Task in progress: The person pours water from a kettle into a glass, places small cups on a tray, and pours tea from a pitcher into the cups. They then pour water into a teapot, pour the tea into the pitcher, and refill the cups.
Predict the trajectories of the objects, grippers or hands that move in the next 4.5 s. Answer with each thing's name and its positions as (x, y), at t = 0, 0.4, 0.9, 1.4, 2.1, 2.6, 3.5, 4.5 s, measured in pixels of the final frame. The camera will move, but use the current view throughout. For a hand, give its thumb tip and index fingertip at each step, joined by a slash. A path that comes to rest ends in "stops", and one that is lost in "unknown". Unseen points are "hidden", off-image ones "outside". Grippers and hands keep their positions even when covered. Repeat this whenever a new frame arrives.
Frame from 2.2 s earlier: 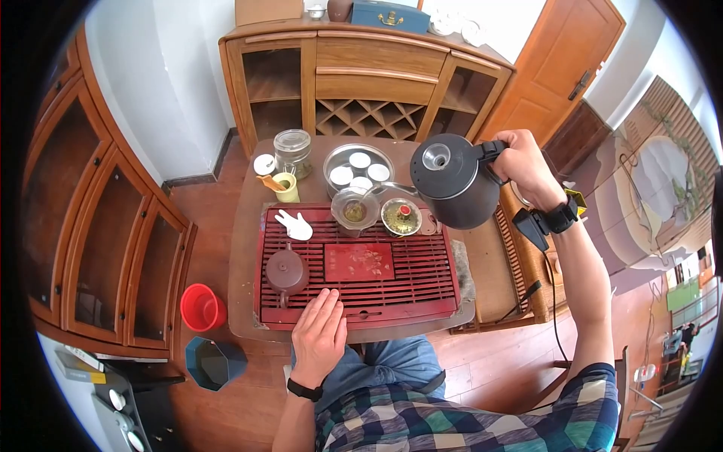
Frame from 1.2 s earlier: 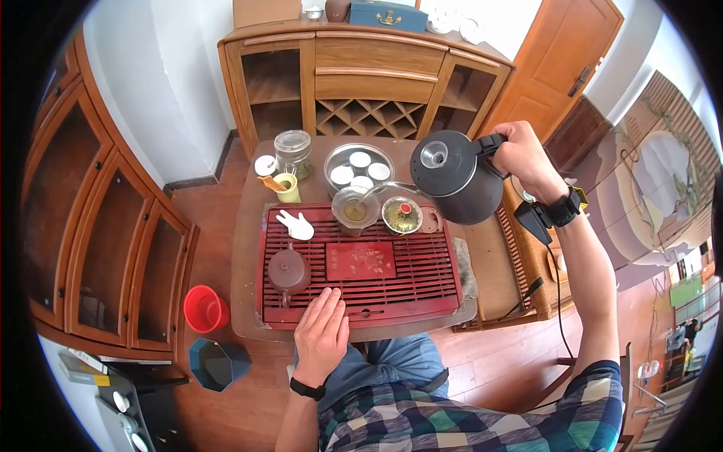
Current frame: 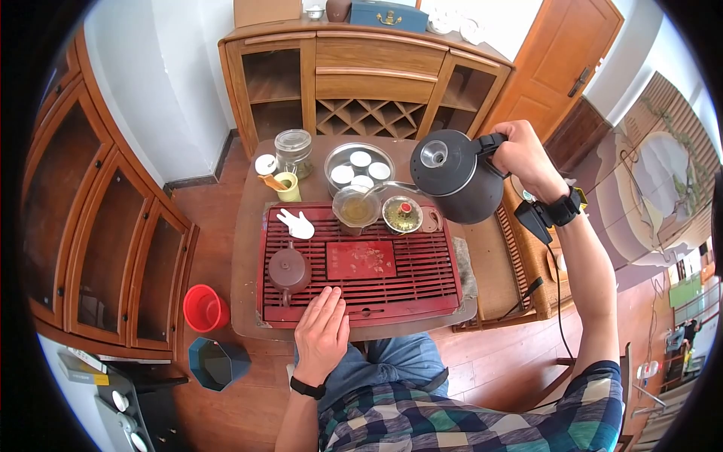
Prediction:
black gooseneck kettle: (458, 177) (457, 178) (455, 171) (455, 157) (431, 165) stops
right hand: (500, 159)/(496, 157) (500, 161)/(492, 157) (504, 165)/(493, 151) (492, 163)/(490, 149) (461, 170)/(462, 161) (458, 173)/(458, 165) (424, 173)/(416, 147) (382, 178)/(370, 154)

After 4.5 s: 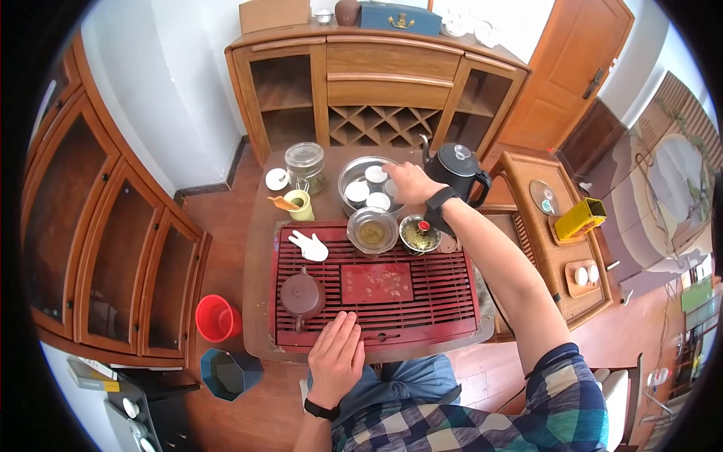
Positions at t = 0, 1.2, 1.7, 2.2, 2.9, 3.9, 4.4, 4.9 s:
small white teacup: (392, 186) (408, 255) (356, 300) stops
small white teacup: (375, 174) (375, 174) (375, 174) (375, 174) (376, 174) (395, 168) (393, 299) (387, 299)
right hand: (398, 194)/(385, 169) (420, 270)/(406, 232) (369, 311)/(348, 284) (367, 315)/(352, 283) (390, 180)/(371, 164) (401, 182)/(389, 156) (409, 308)/(396, 290) (392, 314)/(390, 289)

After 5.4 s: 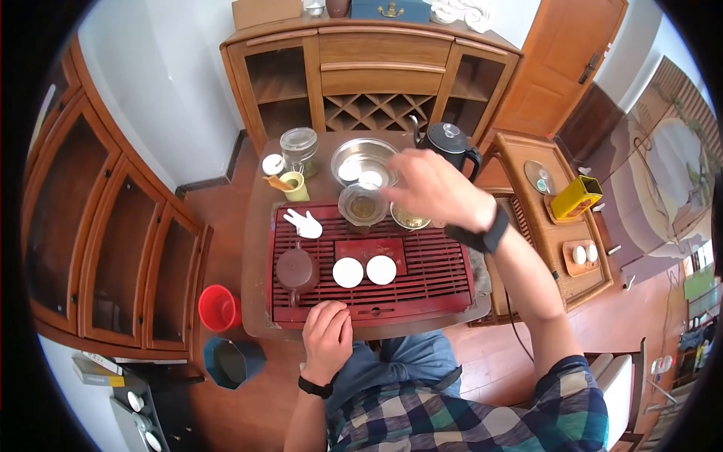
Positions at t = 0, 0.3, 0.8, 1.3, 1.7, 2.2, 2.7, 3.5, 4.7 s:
small white teacup: (369, 180) (369, 180) (369, 180) (409, 178) (414, 265) stops
small white teacup: (349, 171) (349, 171) (349, 171) (349, 171) (349, 171) (349, 171) (349, 171) (347, 175) (441, 267)
right hand: (389, 190)/(396, 170) (364, 180)/(380, 165) (365, 186)/(371, 174) (413, 190)/(406, 166) (422, 274)/(414, 255) (412, 280)/(412, 255) (406, 179)/(414, 165) (359, 186)/(342, 167) (447, 281)/(445, 258)

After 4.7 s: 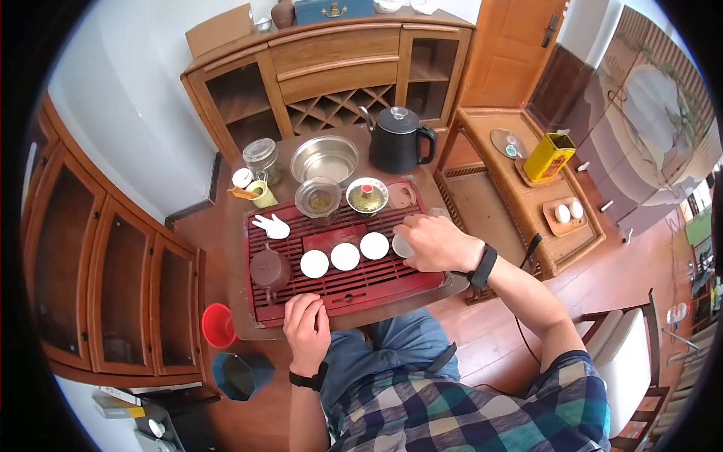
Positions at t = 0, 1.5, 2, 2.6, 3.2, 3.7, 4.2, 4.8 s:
left hand: (322, 307)/(320, 303) (321, 308)/(320, 302) (317, 312)/(317, 304) outside (245, 310)/(249, 305) (246, 309)/(252, 307) (241, 304)/(250, 305) (238, 300)/(248, 301)
right hand: (413, 258)/(407, 236) (384, 266)/(367, 233) (430, 224)/(434, 209) (449, 242)/(446, 249) (457, 248)/(454, 252) (457, 249)/(453, 255) (450, 256)/(448, 257) (430, 255)/(434, 269)

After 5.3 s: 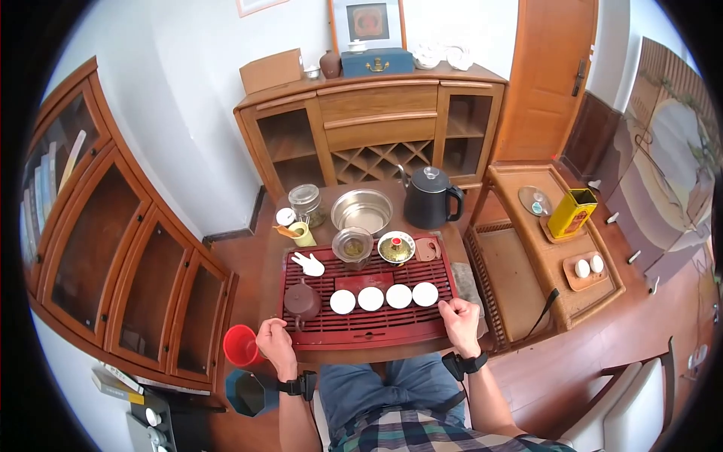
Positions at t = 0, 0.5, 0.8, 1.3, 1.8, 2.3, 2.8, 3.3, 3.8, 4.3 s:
black gooseneck kettle: (427, 198) (427, 198) (427, 198) (427, 198) (427, 198) (427, 198) (427, 198) (427, 197) (428, 199) (443, 184)
right hand: (441, 302)/(450, 318) (443, 302)/(451, 318) (444, 302)/(451, 319) (443, 301)/(450, 318) (443, 300)/(451, 318) (444, 300)/(452, 318) (455, 265)/(464, 282) (456, 207)/(464, 193) (451, 203)/(450, 197) (473, 187)/(470, 177)

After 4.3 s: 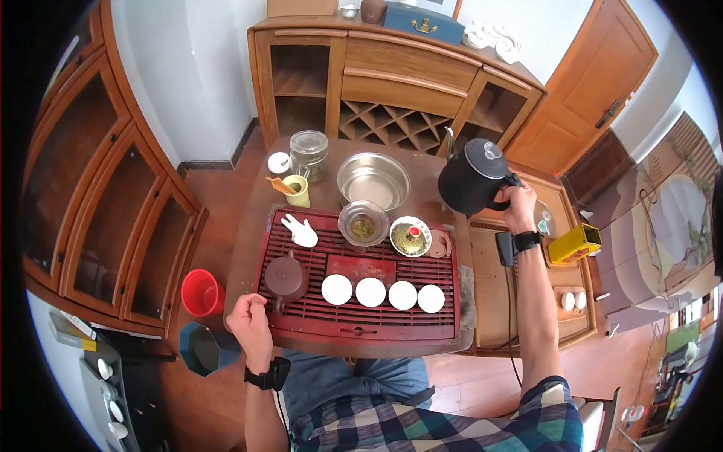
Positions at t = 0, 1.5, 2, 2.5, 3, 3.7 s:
black gooseneck kettle: (473, 177) (469, 216) (465, 215) (464, 212) (466, 209) (468, 206)
right hand: (505, 192)/(505, 181) (519, 200)/(517, 198) (508, 193)/(503, 193) (509, 193)/(500, 188) (510, 188)/(501, 183) (511, 183)/(505, 181)

